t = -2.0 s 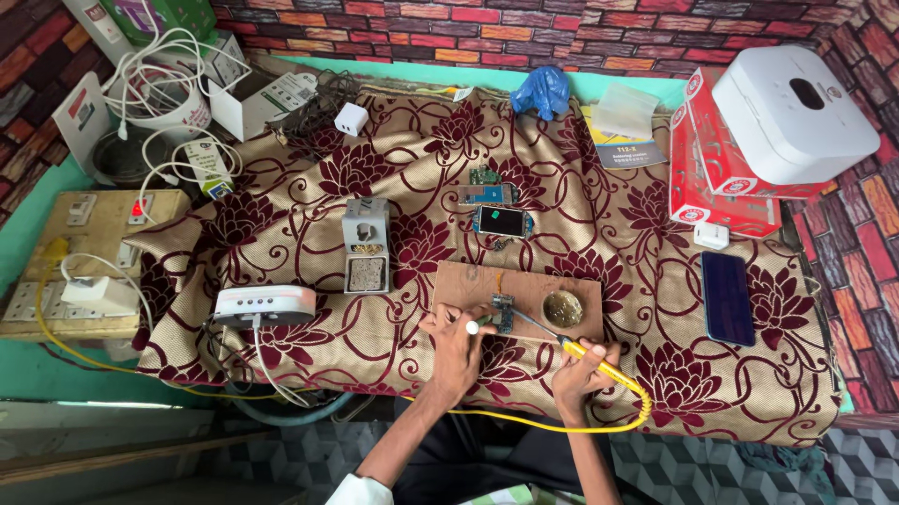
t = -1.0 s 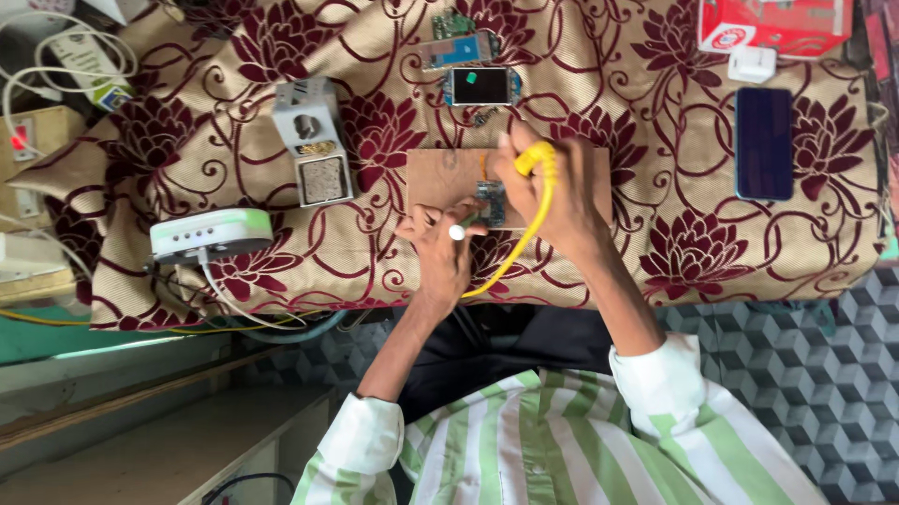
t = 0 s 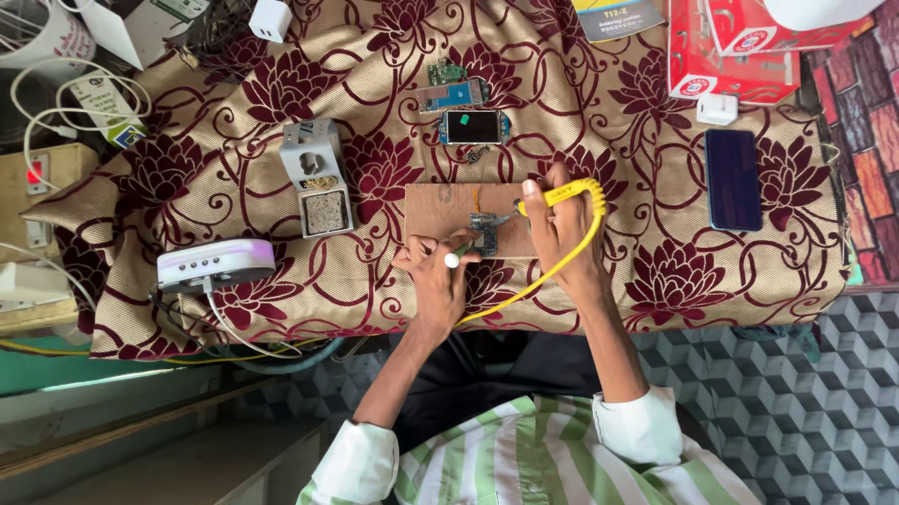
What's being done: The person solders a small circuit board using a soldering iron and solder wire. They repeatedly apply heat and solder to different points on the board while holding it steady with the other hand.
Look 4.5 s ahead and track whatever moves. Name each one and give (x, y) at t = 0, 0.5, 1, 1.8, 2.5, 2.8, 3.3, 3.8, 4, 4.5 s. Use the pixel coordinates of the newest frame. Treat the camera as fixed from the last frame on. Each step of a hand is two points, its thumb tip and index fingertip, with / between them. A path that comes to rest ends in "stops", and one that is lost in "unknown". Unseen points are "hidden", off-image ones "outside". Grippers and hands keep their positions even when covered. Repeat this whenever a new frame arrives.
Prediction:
yellow soldering iron: (541, 202) (529, 200) (526, 202) (539, 216) (649, 256) (644, 260) (625, 264) (637, 324) (650, 317) (621, 294)
left hand: (470, 253)/(469, 239) (460, 255)/(470, 240) (453, 249)/(459, 253) (465, 252)/(463, 250) (464, 254)/(465, 250) (466, 256)/(462, 252) (465, 253)/(461, 250) stops
right hand: (527, 184)/(545, 203) (501, 198)/(525, 179) (500, 195)/(523, 203) (515, 211)/(537, 212) (697, 259)/(662, 251) (686, 266)/(656, 260) (654, 271)/(644, 266) (631, 330)/(660, 332) (652, 329)/(667, 325) (629, 314)/(633, 302)

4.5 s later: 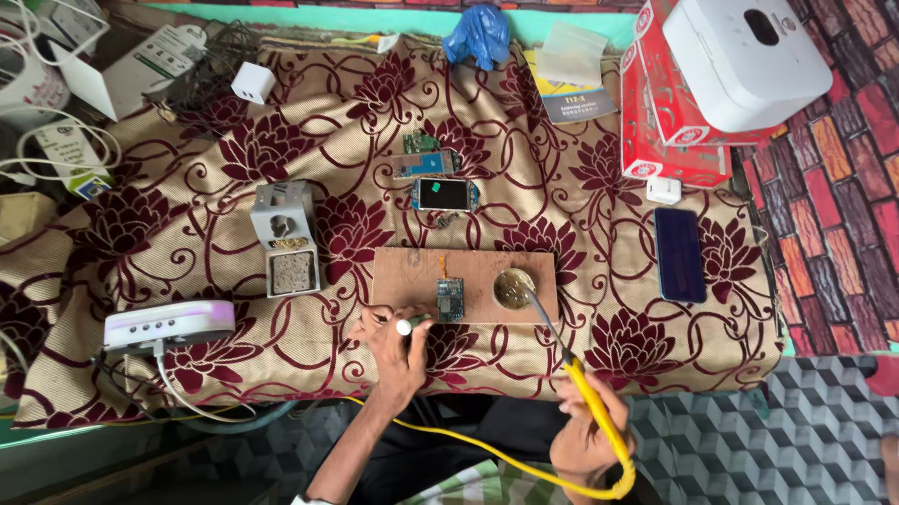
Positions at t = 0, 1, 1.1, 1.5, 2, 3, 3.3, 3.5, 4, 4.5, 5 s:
yellow soldering iron: (577, 375) (559, 355) (563, 358) (578, 342) (612, 359) (634, 401) (633, 416) (632, 419) (626, 424) (626, 420) (602, 360)
green screwdriver with white cap: (414, 321) (416, 325) (415, 325) (415, 322) (398, 330) (384, 280) (417, 289) (400, 294) (420, 311) (422, 291) (400, 292)
left hand: (426, 323)/(425, 318) (430, 323)/(426, 318) (430, 321)/(428, 316) (431, 321)/(426, 316) (407, 325)/(414, 327) (384, 292)/(383, 279) (415, 301)/(423, 293) (395, 300)/(410, 291) (420, 319)/(433, 314) (419, 310)/(429, 297) (400, 296)/(418, 293)
right hand: (585, 395)/(589, 383) (573, 371)/(575, 352) (578, 375)/(580, 355) (599, 357)/(594, 341) (653, 377)/(629, 367) (673, 427)/(637, 411) (665, 423)/(639, 429) (666, 424)/(639, 429) (659, 431)/(631, 428) (660, 425)/(632, 429) (649, 356)/(611, 354)

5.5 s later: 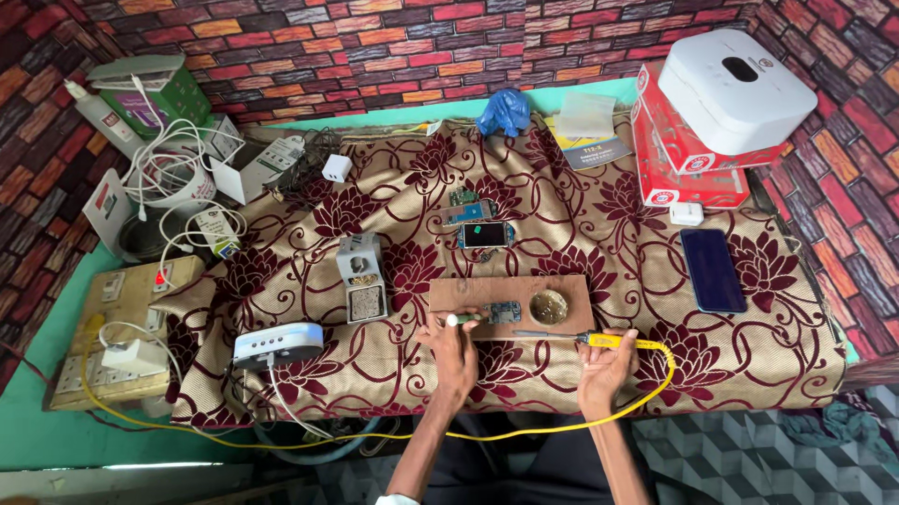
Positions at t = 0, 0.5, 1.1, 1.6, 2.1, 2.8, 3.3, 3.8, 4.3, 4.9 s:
yellow soldering iron: (598, 339) (601, 330) (601, 333) (595, 335) (594, 334) (586, 333) (584, 334) (585, 337) (588, 352) (614, 376)
green screwdriver with white cap: (464, 318) (445, 322) (452, 321) (440, 327) (445, 324) (441, 326) stops
left hand: (465, 324)/(476, 320) (445, 322)/(459, 324) (451, 329)/(459, 318) (443, 326)/(450, 321) (448, 323)/(456, 325) (445, 331)/(450, 323) (441, 322)/(449, 321) stops
right hand: (638, 335)/(611, 336) (645, 331)/(613, 329) (642, 336)/(613, 333) (630, 334)/(603, 335) (632, 335)/(606, 331) (620, 333)/(593, 331) (616, 333)/(592, 329) (616, 333)/(592, 330) (624, 354)/(600, 348) (652, 387)/(628, 377)

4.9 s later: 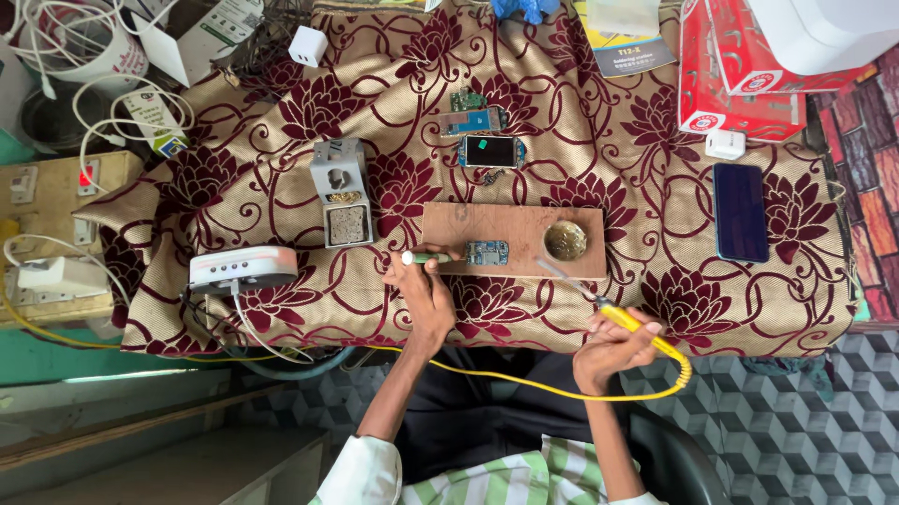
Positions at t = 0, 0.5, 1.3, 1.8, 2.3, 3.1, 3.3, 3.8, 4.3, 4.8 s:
yellow soldering iron: (615, 314) (605, 318) (588, 285) (587, 284) (591, 287) (591, 286) (591, 286) (591, 286) (587, 276) (586, 273)
right hand: (657, 330)/(630, 315) (640, 336)/(622, 326) (629, 296)/(599, 283) (627, 293)/(598, 281) (632, 294)/(601, 285) (628, 288)/(603, 288) (629, 287)/(606, 288) (629, 284)/(606, 286) (625, 271)/(605, 277) (630, 268)/(605, 274)

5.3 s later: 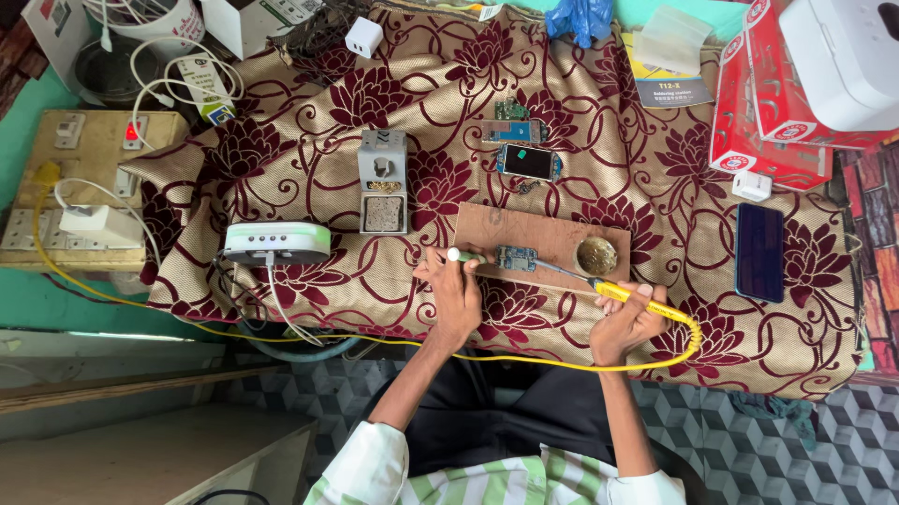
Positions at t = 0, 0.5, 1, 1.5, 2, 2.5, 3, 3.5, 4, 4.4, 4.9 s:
yellow soldering iron: (608, 289) (615, 286) (611, 283) (613, 280) (612, 280) (605, 271) (592, 247) (585, 235) (599, 239) (604, 247) (585, 250)
right hand: (647, 284)/(624, 290) (656, 282)/(631, 285) (651, 279)/(627, 283) (651, 272)/(627, 279) (648, 271)/(626, 276) (633, 257)/(614, 271) (609, 230)/(605, 245) (592, 217)/(598, 234) (583, 235)/(614, 217) (589, 240)/(605, 244) (570, 246)/(589, 252)

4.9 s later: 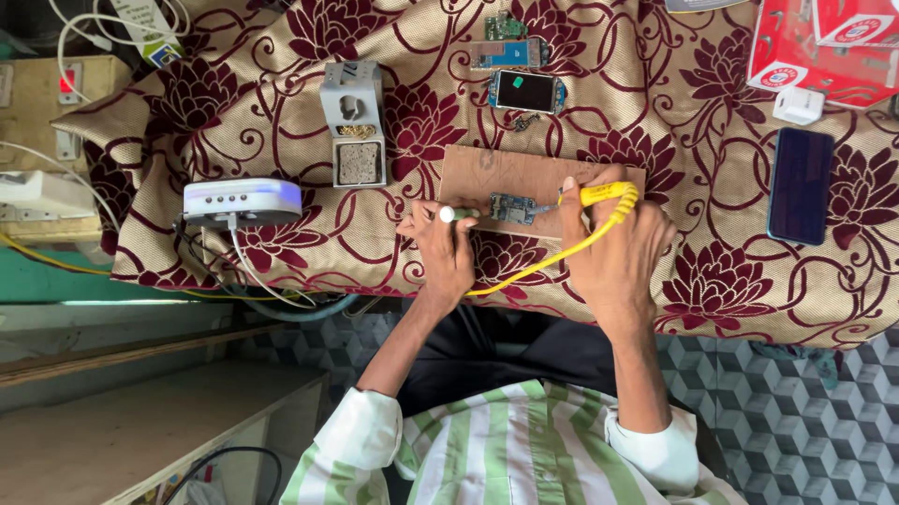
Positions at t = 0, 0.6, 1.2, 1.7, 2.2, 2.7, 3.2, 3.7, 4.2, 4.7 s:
yellow soldering iron: (584, 195) (587, 198) (608, 249) (631, 255) (628, 242) (627, 244) (620, 235) (623, 233) (631, 231) (622, 235)
right hand: (567, 191)/(589, 197) (563, 193)/(606, 176) (614, 239)/(622, 253) (670, 255)/(647, 254) (662, 238)/(646, 241) (662, 233)/(635, 239) (648, 231)/(629, 230) (649, 235)/(629, 232) (663, 234)/(654, 235) (651, 230)/(634, 231)

